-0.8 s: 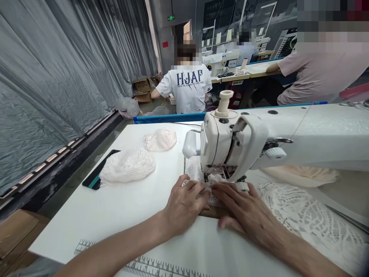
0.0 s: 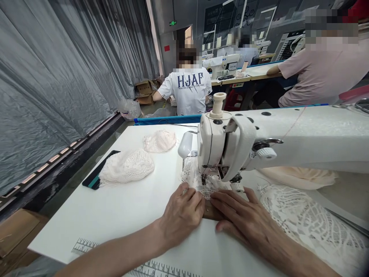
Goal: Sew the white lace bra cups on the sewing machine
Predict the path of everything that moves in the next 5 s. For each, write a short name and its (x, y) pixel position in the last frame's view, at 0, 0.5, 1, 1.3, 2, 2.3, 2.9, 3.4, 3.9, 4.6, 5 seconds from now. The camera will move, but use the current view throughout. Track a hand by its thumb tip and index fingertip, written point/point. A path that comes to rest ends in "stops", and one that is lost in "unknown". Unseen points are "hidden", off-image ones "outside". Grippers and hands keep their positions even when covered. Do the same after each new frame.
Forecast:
white lace bra cup: (202, 181) (197, 170) (187, 204) (177, 221) (175, 230) (179, 231) (180, 230) (187, 225) (177, 179) (177, 173) (177, 172)
left hand: (199, 199)/(204, 202) (193, 184)/(198, 184) (171, 237)/(181, 235) (183, 252)/(185, 246) (198, 201)/(190, 202) (196, 197)/(189, 202) (197, 196)/(190, 200) (188, 191)/(197, 189) (192, 185)/(197, 185) (199, 199)/(204, 201) (199, 198)/(205, 198)
right hand: (216, 222)/(211, 204) (216, 208)/(211, 190) (215, 227)/(207, 222) (224, 240)/(209, 240) (224, 225)/(211, 223) (225, 222)/(213, 222) (221, 221)/(211, 220) (223, 223)/(210, 221) (208, 229)/(205, 201) (211, 229)/(205, 201) (213, 227)/(207, 203)

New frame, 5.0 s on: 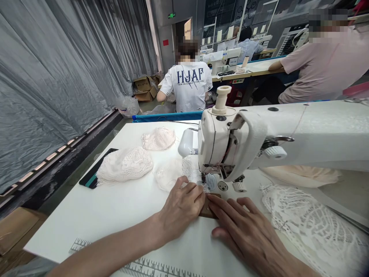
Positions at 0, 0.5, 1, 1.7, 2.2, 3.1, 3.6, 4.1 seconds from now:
white lace bra cup: (176, 171) (177, 172) (175, 171) (176, 166) (171, 243) outside outside outside
left hand: (199, 196)/(205, 197) (198, 197)/(206, 194) (196, 194)/(202, 196) (171, 180)/(174, 174) outside outside unknown
right hand: (214, 226)/(207, 202) (214, 222)/(207, 202) (212, 222)/(207, 200) (211, 219)/(205, 203) (175, 272)/outside unknown

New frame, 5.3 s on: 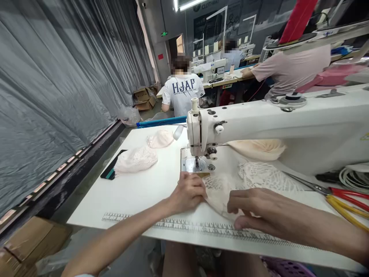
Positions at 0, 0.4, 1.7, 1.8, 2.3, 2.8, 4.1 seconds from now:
white lace bra cup: (222, 196) (216, 195) (207, 167) (207, 164) (208, 165) (210, 167) (210, 167)
left hand: (209, 196)/(206, 198) (206, 196)/(206, 198) (196, 171)/(200, 169) (195, 170)/(200, 170) (196, 171)/(198, 174) (194, 173)/(201, 173) (191, 167)/(198, 168)
right hand: (231, 209)/(237, 214) (211, 184)/(209, 190) unknown

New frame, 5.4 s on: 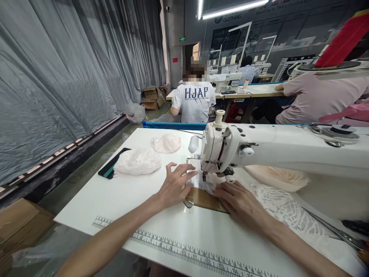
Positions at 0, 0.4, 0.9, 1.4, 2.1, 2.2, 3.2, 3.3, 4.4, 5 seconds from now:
white lace bra cup: (219, 185) outside outside outside outside outside outside outside outside outside
left hand: (192, 185)/(200, 175) outside outside outside outside outside outside outside outside outside
right hand: (221, 194)/(217, 198) outside outside outside outside outside outside outside outside outside

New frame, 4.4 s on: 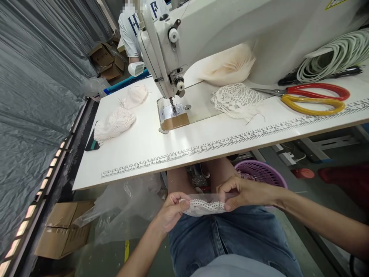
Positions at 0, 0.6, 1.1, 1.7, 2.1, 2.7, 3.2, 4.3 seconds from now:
white lace bra cup: (205, 205) (204, 202) (199, 200) (182, 209) (199, 202) (200, 203) (193, 206) (192, 210)
left hand: (190, 202)/(190, 203) (201, 205)/(200, 200) (201, 206)/(200, 201) (201, 231)/(204, 215) (183, 199)/(193, 201) (189, 203)/(198, 194) (190, 207)/(187, 207) (197, 209)/(194, 213)
right hand: (224, 212)/(223, 211) (210, 205)/(218, 204) (200, 202)/(207, 203) (198, 197)/(196, 207) (200, 196)/(206, 209) (198, 194)/(209, 207) (197, 195)/(192, 191) (193, 205)/(200, 209)

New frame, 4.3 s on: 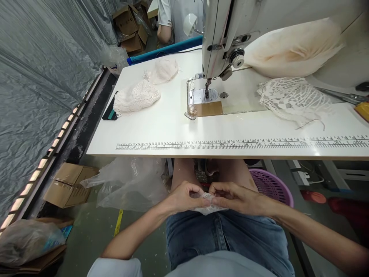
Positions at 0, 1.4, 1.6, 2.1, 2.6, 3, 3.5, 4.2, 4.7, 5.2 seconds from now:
white lace bra cup: (207, 203) (207, 201) (207, 203) (206, 202) (208, 202) (208, 203) (207, 201) (199, 134) (206, 123) (205, 122)
left hand: (214, 204)/(207, 206) (191, 207)/(196, 202) (190, 211)/(198, 201) (211, 203)/(204, 203) (209, 200)/(199, 202) (211, 201)/(203, 203) (213, 206)/(208, 200) (212, 112)/(197, 109) (216, 107)/(207, 104) (216, 107)/(208, 104)
right hand: (213, 200)/(216, 205) (217, 189)/(224, 194) (213, 191)/(222, 197) (206, 194)/(213, 202) (214, 186)/(216, 201) (211, 195)/(217, 202) (207, 192)/(216, 199) (222, 102)/(224, 112) (234, 102)/(215, 101) (229, 103)/(215, 109)

